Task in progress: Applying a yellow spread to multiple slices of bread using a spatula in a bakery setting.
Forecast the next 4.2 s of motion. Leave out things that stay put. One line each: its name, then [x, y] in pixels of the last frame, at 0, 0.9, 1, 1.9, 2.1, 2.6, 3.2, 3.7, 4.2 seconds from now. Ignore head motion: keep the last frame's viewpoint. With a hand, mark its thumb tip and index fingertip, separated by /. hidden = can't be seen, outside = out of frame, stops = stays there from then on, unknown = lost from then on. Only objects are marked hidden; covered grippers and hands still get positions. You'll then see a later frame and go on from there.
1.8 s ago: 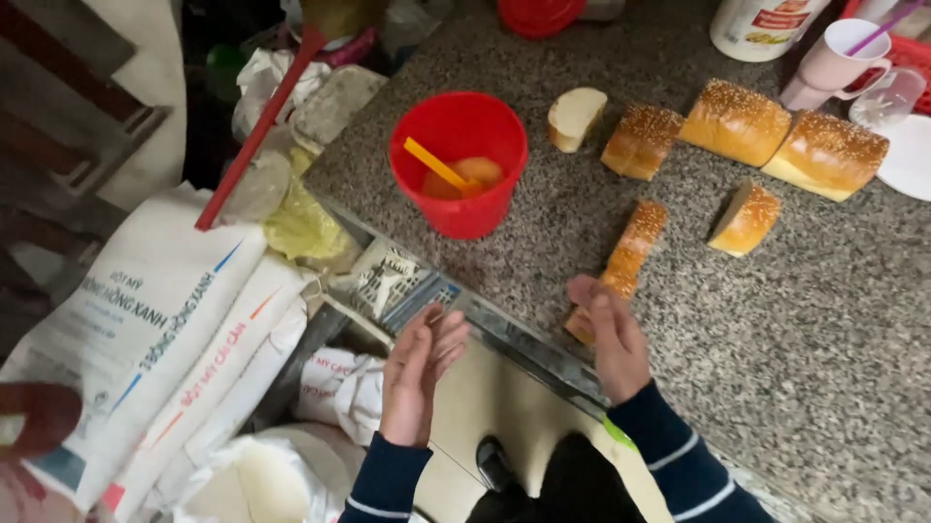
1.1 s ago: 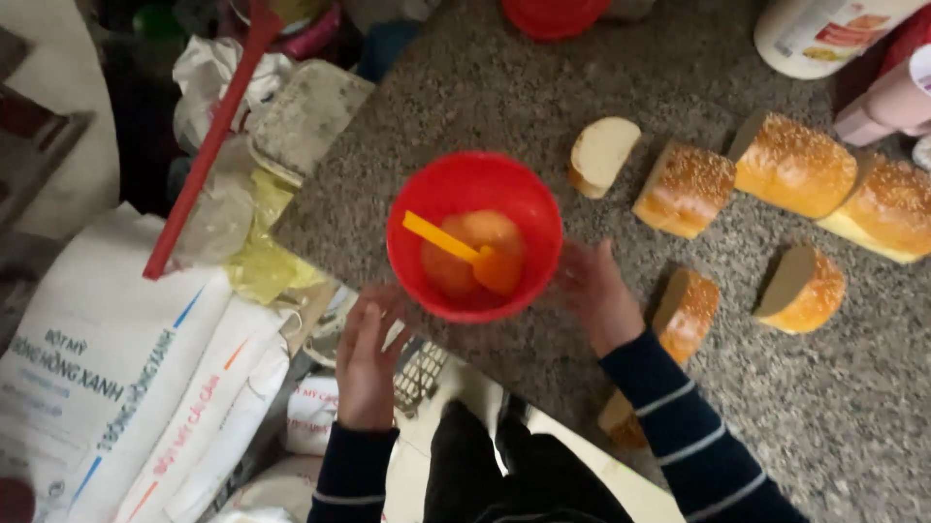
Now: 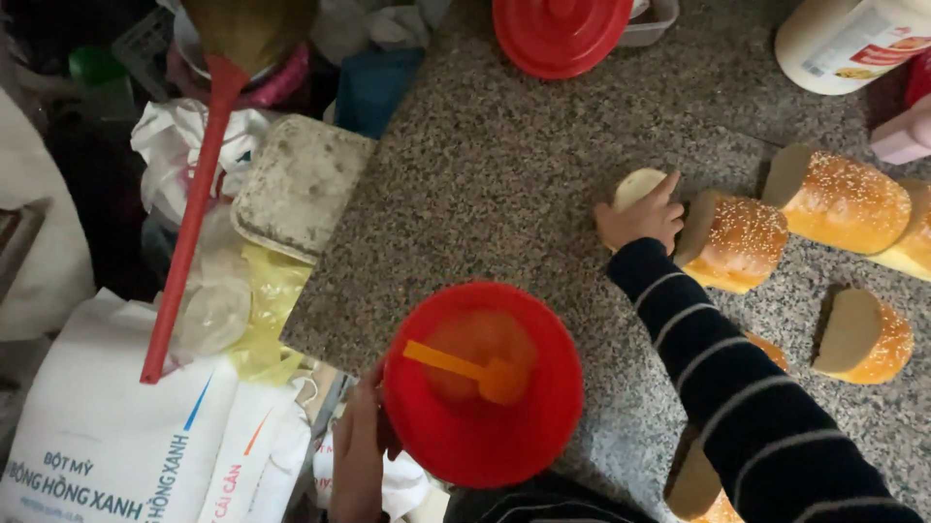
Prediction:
yellow spatula: [468, 369] [469, 350] [471, 354] [478, 382] [477, 386] [474, 390] [474, 385] [526, 426] [472, 400]
sesame bread slice: [642, 200] [638, 359] [635, 369] [646, 365] [648, 364] [646, 365] [644, 349] [591, 347] [610, 360]
left hand: [359, 377]/[390, 355] [472, 374]/[472, 377] [476, 382]/[475, 382] [482, 396]/[484, 401] [480, 403]/[481, 406] [481, 400]/[476, 405] [475, 392]/[469, 375] [547, 438]/[536, 417] [499, 397]/[476, 386]
right hand: [596, 205]/[680, 175] [685, 343]/[631, 335] [681, 353]/[630, 343] [690, 366]/[640, 348] [698, 368]/[643, 350] [704, 376]/[644, 356] [723, 367]/[656, 342] [686, 358]/[599, 331] [703, 356]/[636, 340]

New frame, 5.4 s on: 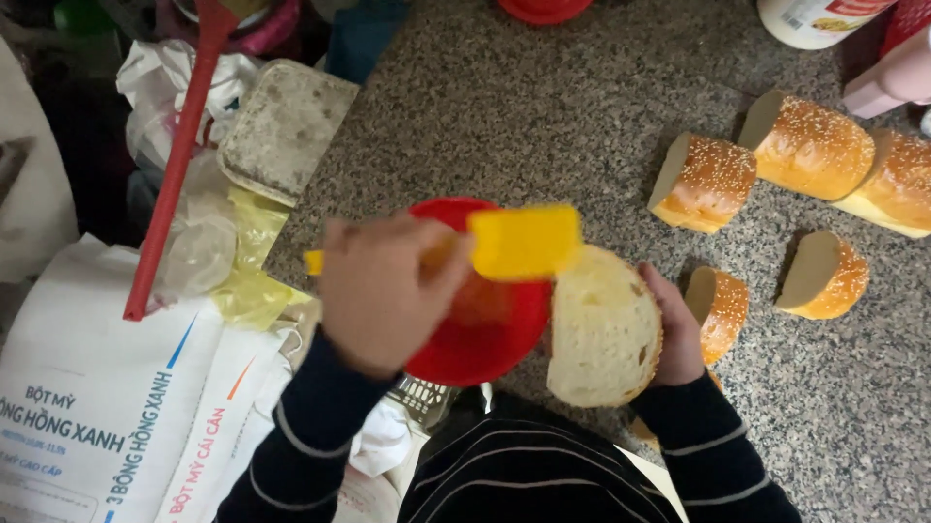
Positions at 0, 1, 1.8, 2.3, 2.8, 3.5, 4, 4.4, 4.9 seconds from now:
yellow spatula: [454, 250] [453, 290] [454, 294] [446, 295] [502, 270] [545, 219] [571, 279] [420, 269] [447, 294]
sesame bread slice: [604, 327] [631, 308] [629, 311] [623, 310] [609, 276] [593, 328] [606, 343] [645, 310] [627, 312]
left hand: [472, 238]/[449, 256] [457, 303]/[456, 313] [455, 303]/[458, 316] [453, 296]/[454, 297] [507, 249]/[506, 263] [602, 217]/[548, 217] [621, 290]/[583, 265] [430, 275]/[414, 274] [460, 309]/[462, 318]
right hand: [650, 267]/[580, 265] [682, 272]/[637, 256] [681, 282]/[637, 270] [675, 277]/[636, 265] [667, 244]/[606, 228] [623, 258]/[567, 255] [616, 305]/[607, 265] [691, 256]/[622, 263] [665, 271]/[617, 264]

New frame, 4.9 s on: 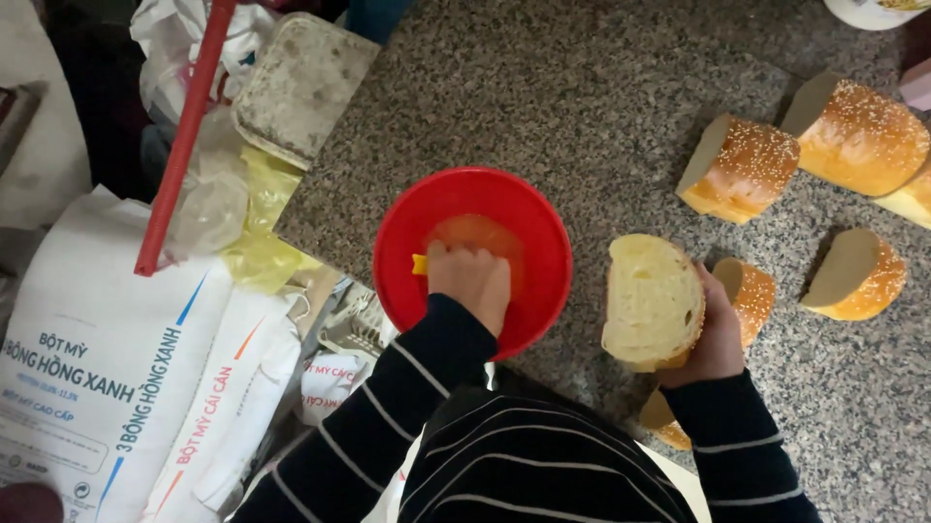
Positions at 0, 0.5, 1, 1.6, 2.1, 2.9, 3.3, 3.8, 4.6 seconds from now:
yellow spatula: [465, 270] [467, 268] [524, 250] [513, 268] [525, 282] [506, 291] [459, 215] [428, 238] [464, 263]
sesame bread slice: [653, 302] [649, 302] [641, 289] [659, 299] [648, 290] [674, 297] [654, 302] [625, 247] [635, 255]
left hand: [478, 287]/[480, 296] [475, 280]/[469, 290] [534, 236]/[527, 244] [504, 273]/[526, 260] [539, 279]/[520, 285] [525, 289]/[500, 301] [481, 199]/[457, 212] [448, 230]/[428, 241] [468, 273]/[461, 281]
right hand: [699, 262]/[645, 252] [699, 266]/[650, 259] [697, 243]/[629, 237] [722, 252]/[650, 240] [711, 245]/[641, 233] [741, 251]/[676, 236] [721, 253]/[643, 242] [603, 273]/[692, 230] [633, 248]/[692, 199]

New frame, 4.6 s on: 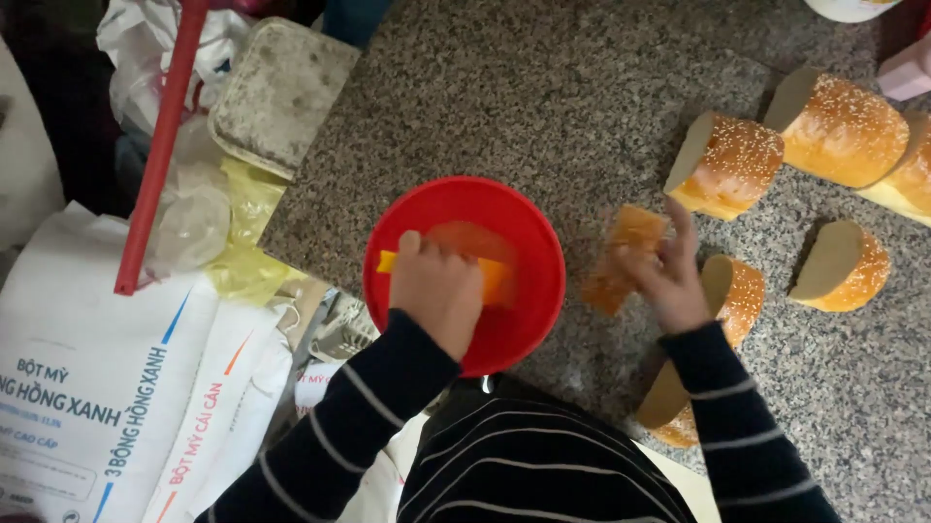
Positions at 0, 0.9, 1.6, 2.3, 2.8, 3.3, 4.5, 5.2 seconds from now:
yellow spatula: [452, 273] [460, 280] [500, 241] [464, 253] [498, 265] [449, 276] [455, 279] [491, 295]
sesame bread slice: [624, 257] [634, 312] [603, 295] [629, 306] [629, 306] [644, 298] [632, 286] [659, 275]
left hand: [456, 283]/[450, 291] [462, 293]/[458, 298] [524, 225]/[512, 227] [483, 242]/[461, 258] [514, 257]/[487, 273] [464, 287]/[461, 295] [457, 275]/[455, 278] [475, 316]/[501, 291]
right hand: [622, 250]/[679, 199] [697, 269]/[637, 261] [691, 247]/[621, 230] [714, 250]/[637, 231] [717, 254]/[645, 234] [712, 256]/[651, 235] [706, 260]/[641, 244] [702, 228]/[623, 215]

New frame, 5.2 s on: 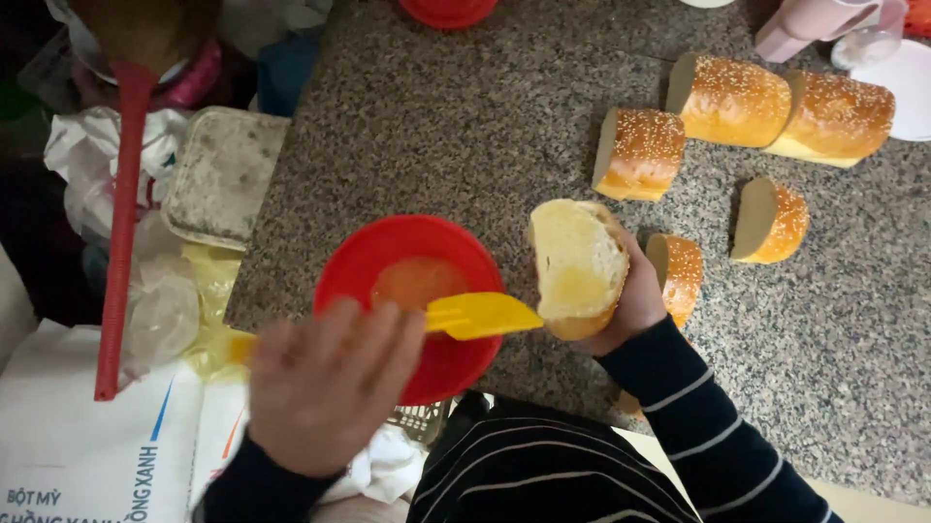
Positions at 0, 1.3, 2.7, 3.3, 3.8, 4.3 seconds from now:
yellow spatula: [404, 324] [419, 297] [422, 285] [432, 296] stops
sesame bread slice: [579, 269] [580, 292] [698, 290] [718, 299] [712, 293] [715, 277]
left hand: [395, 346]/[412, 319] [448, 291]/[422, 290] [437, 280]/[416, 285] [445, 293]/[419, 293] [449, 300]/[427, 298] [448, 297]/[429, 296]
right hand: [600, 220]/[538, 222] [614, 231]/[569, 232] [761, 245]/[682, 223] [750, 266]/[745, 263] [737, 256]/[734, 254] [787, 218]/[834, 217]

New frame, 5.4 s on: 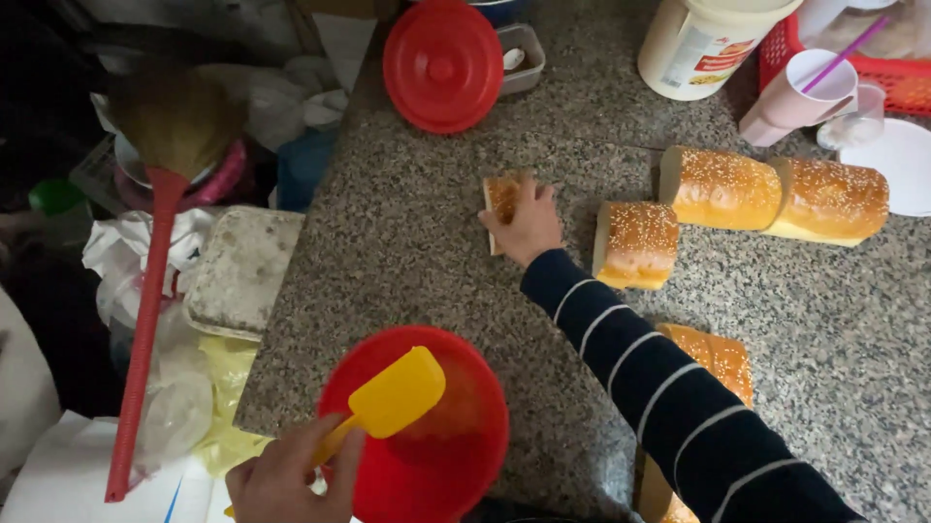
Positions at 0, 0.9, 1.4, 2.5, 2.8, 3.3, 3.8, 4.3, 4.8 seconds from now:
yellow spatula: [346, 427] [355, 420] [307, 438] [350, 434] [375, 426] [428, 400] [425, 403] [425, 405] [408, 415]
sesame bread slice: [618, 244] [580, 230] [596, 223] [561, 333] [568, 318] [589, 378] [598, 386] [596, 391] [560, 403]
left hand: [359, 432]/[342, 417] [363, 425]/[350, 409] [302, 454]/[294, 438] [356, 436]/[353, 435] [387, 429]/[382, 420] [440, 421]/[449, 432] [429, 417]/[440, 427] [436, 418]/[435, 421] [408, 393]/[415, 411]
right hand: [480, 212]/[520, 175] [569, 242]/[607, 227] [566, 234]/[630, 202] [578, 295]/[520, 296] [583, 285]/[536, 276] [615, 333]/[571, 334] [621, 344]/[579, 341] [622, 347]/[579, 347] [588, 351]/[540, 351]

